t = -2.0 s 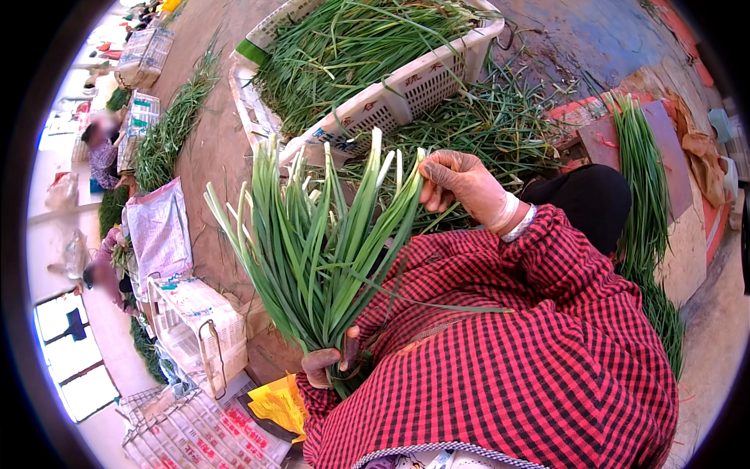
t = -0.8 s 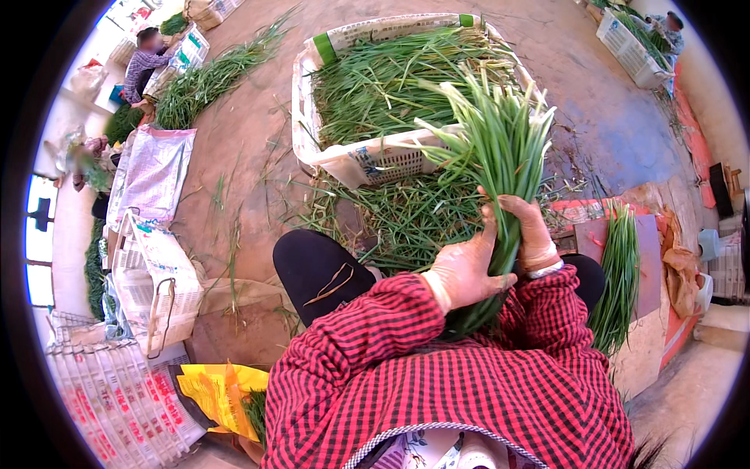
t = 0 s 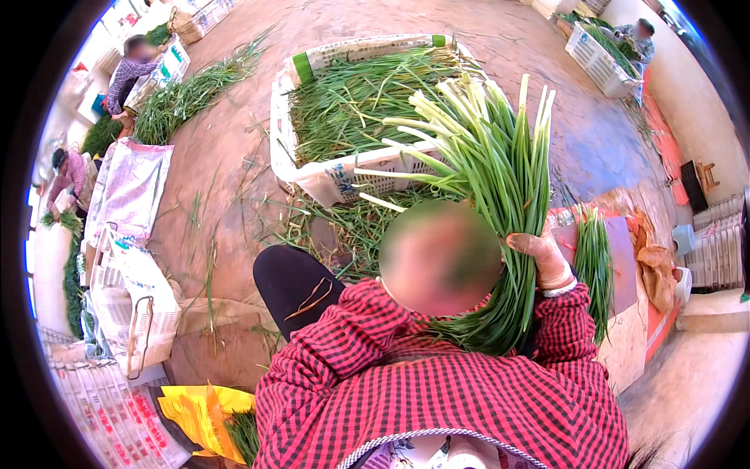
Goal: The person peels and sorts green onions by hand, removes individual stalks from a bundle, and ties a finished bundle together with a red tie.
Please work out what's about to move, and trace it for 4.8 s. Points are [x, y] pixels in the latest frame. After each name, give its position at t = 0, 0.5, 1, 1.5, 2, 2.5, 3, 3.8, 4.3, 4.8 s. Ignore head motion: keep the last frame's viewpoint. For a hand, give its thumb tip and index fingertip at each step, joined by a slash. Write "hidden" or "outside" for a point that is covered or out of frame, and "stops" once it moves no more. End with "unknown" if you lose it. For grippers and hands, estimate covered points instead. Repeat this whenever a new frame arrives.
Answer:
bunch of green onions: [510, 211] [433, 236] [403, 264] [412, 273] [430, 280] [429, 286] [404, 255] [420, 280] [428, 276] [426, 276]
left hand: [465, 263]/[470, 227] [387, 247]/[417, 240] [335, 207]/[392, 184] [364, 208]/[393, 179] [412, 219]/[431, 193] [408, 212]/[422, 198] [383, 203]/[384, 192] [391, 205]/[392, 188] [397, 205]/[405, 184] [380, 199]/[384, 179]
right hand: [514, 238]/[503, 207] [464, 264]/[443, 249] [440, 317]/[431, 285] [411, 238]/[397, 230] [374, 191]/[360, 150] [382, 237]/[366, 173] [390, 304]/[395, 287] [429, 255]/[432, 254] [417, 217]/[415, 215] [413, 242]/[407, 247]

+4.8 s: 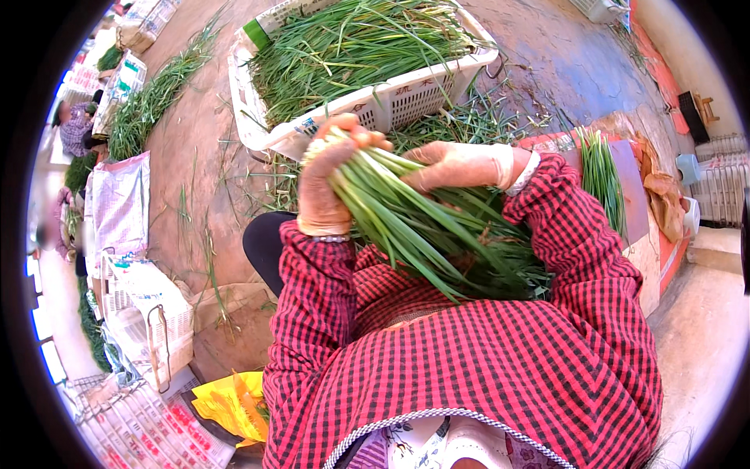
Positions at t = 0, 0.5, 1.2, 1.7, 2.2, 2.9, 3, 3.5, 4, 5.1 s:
bunch of green onions: [420, 220] [309, 160] [255, 152] [253, 136] [349, 88] [364, 145] [365, 145] [336, 187] [322, 195] [360, 187]
left hand: [350, 141]/[353, 118] [171, 169]/[167, 155] [125, 211]/[128, 197] [104, 195]/[106, 178] [445, 176]/[454, 169] [441, 242]/[442, 241] [441, 244]/[443, 242] [410, 306]/[416, 303] [387, 325]/[395, 320] [414, 324]/[411, 318]
right hand: [400, 184]/[395, 191] [450, 115]/[427, 96] [457, 165]/[455, 155] [467, 190]/[472, 185] [454, 112]/[419, 124] [454, 137]/[459, 145] [454, 130]/[459, 134] [364, 159]/[356, 139] [482, 113]/[477, 106] [411, 191]/[397, 169]

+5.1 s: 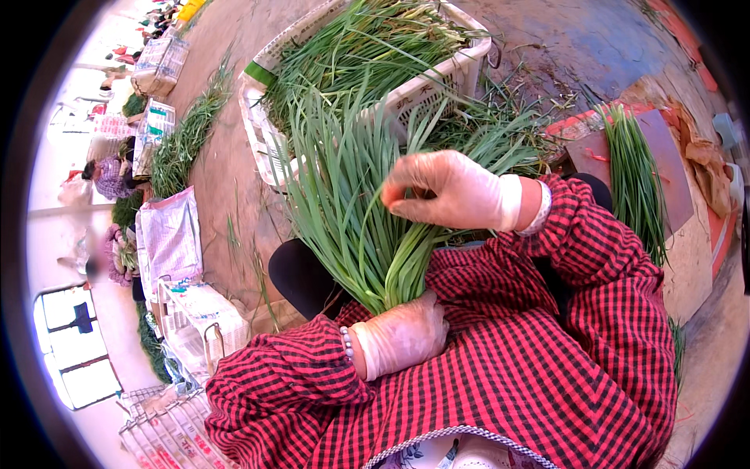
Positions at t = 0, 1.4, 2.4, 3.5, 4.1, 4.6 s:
bunch of green onions: [363, 217] [363, 183] [335, 180] [636, 148] [622, 167] [578, 75]
left hand: [424, 342]/[423, 337] [305, 189]/[292, 176] [237, 181]/[217, 159] [609, 142]/[596, 128] [521, 121]/[523, 105] [289, 152]/[285, 143]
right hand: [392, 223]/[380, 201] [449, 136]/[445, 117] [410, 195]/[426, 60] [613, 152]/[645, 137] [623, 154]/[646, 142] [487, 64]/[486, 35]

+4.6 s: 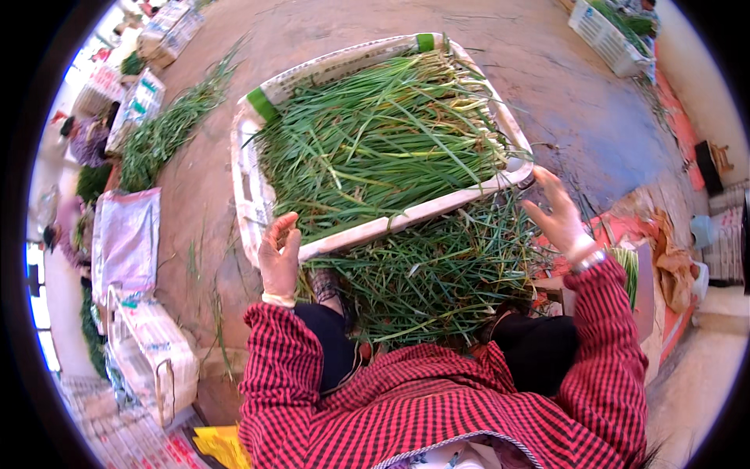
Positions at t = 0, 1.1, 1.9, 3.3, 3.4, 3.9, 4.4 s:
bunch of green onions: hidden [413, 131] [377, 133] [544, 330] [526, 328] [494, 287] [478, 304]
left hand: [297, 232]/[293, 217] [425, 137]/[414, 109] [390, 129]/[382, 112] [490, 316]/[510, 314] [494, 318]/[514, 318] [501, 289]/[516, 284] [473, 298]/[494, 301]
right hand: [531, 202]/[540, 168] [510, 131]/[502, 117] [474, 128]/[464, 129] [514, 327]/[520, 296] [490, 319]/[504, 296] [452, 285]/[487, 288] [488, 345]/[506, 310]

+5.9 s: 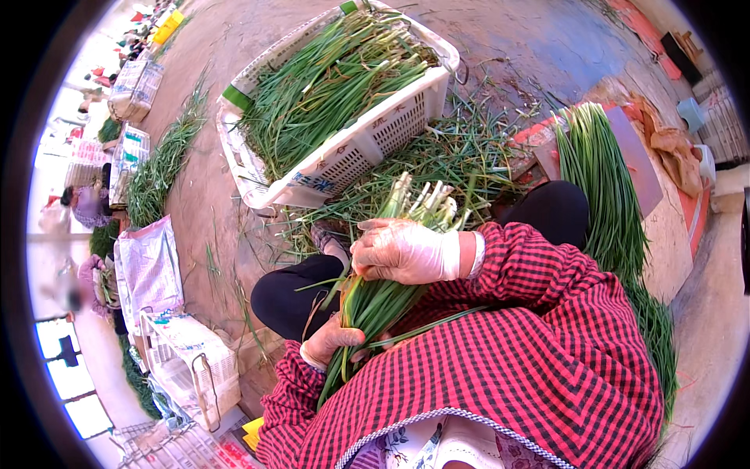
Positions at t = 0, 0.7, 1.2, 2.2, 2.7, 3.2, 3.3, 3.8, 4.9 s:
bunch of green onions: [384, 287] [355, 252] [335, 234] [335, 247] [341, 249] [329, 251] [329, 251] [338, 259] [348, 269]
left hand: [360, 339]/[386, 312] [342, 345]/[346, 318] [345, 324]/[344, 299] [337, 336]/[336, 314] [338, 338]/[339, 311] [331, 342]/[333, 317] [330, 346]/[333, 319] [334, 349]/[337, 319] [329, 334]/[319, 291]
right hand: [369, 274]/[360, 267] [474, 74]/[467, 71] [394, 165]/[390, 176] [423, 170]/[423, 153] [450, 141]/[450, 143] [427, 178]/[427, 181] [454, 156]/[459, 152] [419, 217]/[413, 222] [421, 179]/[424, 171]

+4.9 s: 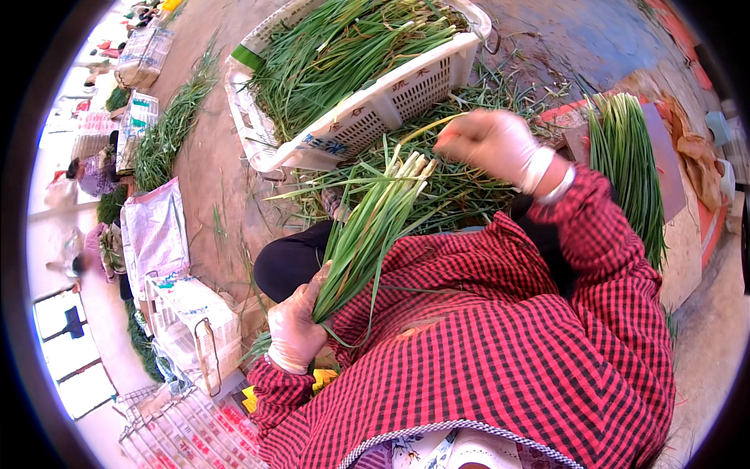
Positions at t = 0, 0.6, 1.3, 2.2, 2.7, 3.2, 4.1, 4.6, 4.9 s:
bunch of green onions: [361, 240] [349, 247] [366, 258] [354, 254] [369, 271] [370, 290] [332, 218] [351, 216] [338, 219]
left hand: [336, 308]/[327, 264] [297, 297]/[316, 254] [308, 295]/[322, 259] [288, 294]/[297, 271] [309, 292]/[323, 281] [302, 301]/[313, 299] [331, 303]/[327, 278] [342, 307]/[346, 282] [338, 302]/[344, 278]
right hand: [450, 150]/[453, 141] [428, 164]/[427, 125] [379, 199]/[379, 203] [438, 228]/[423, 202] [491, 233]/[486, 226] [398, 237]/[396, 214] [442, 162]/[428, 125] [419, 180]/[414, 145] [474, 111]/[471, 107]

